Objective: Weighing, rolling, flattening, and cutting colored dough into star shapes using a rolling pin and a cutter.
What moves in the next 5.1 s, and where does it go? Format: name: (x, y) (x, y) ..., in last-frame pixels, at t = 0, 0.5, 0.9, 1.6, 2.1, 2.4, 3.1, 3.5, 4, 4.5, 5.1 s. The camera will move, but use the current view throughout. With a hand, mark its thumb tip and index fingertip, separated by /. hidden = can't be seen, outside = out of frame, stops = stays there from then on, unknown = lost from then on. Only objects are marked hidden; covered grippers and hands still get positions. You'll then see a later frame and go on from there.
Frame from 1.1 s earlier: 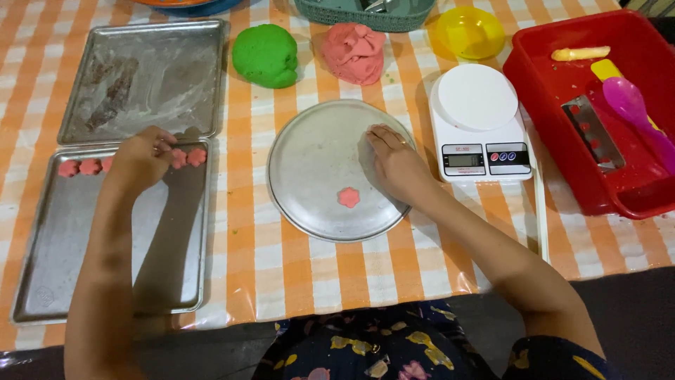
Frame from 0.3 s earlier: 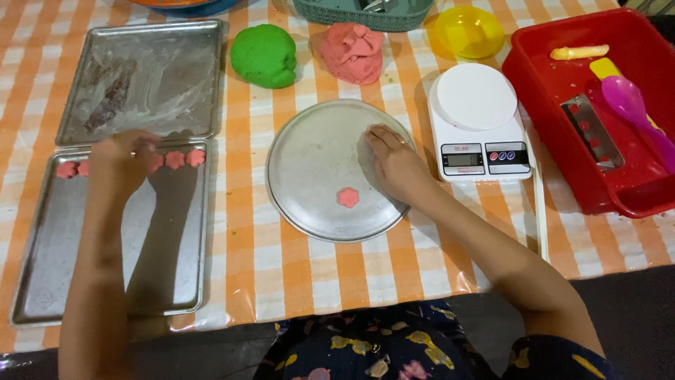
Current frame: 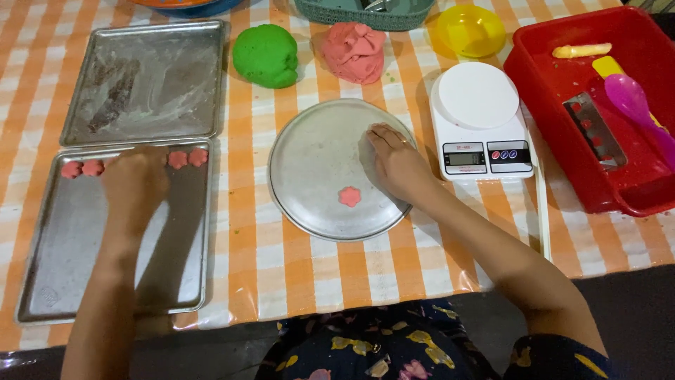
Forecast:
pink flower-shaped dough cutout: (350, 196) (355, 199) (353, 196) (87, 161) (64, 186) stops
left hand: (150, 171)/(160, 175) (342, 207)/(350, 200) (354, 203)/(357, 190) (102, 158)/(97, 155) (64, 181)/(58, 181) (59, 181)/(56, 178) (63, 178)/(52, 186) (311, 96)/(307, 65) (381, 37)/(378, 34) (344, 8)/(354, 37) (355, 35)/(358, 13)
right hand: (379, 154)/(369, 133) (379, 152)/(369, 136) (378, 153)/(368, 136) (379, 153)/(369, 132) (379, 153)/(368, 132) (380, 152)/(368, 131) (379, 153)/(368, 132) (376, 150)/(367, 132) (378, 154)/(370, 133) (392, 107)/(394, 81) (382, 32)/(364, 72)

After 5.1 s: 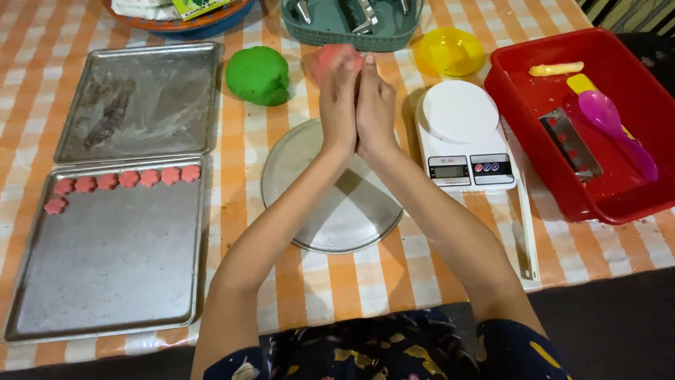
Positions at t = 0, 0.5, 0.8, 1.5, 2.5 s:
left hand: (344, 63)/(346, 42) (344, 79)/(357, 77) (308, 75)/(316, 67) (299, 41)/outside (154, 26)/(197, 57)
right hand: (369, 60)/(353, 95) (351, 76)/(364, 45) (306, 129)/(292, 94) (450, 38)/(446, 43) (373, 303)/(389, 311)

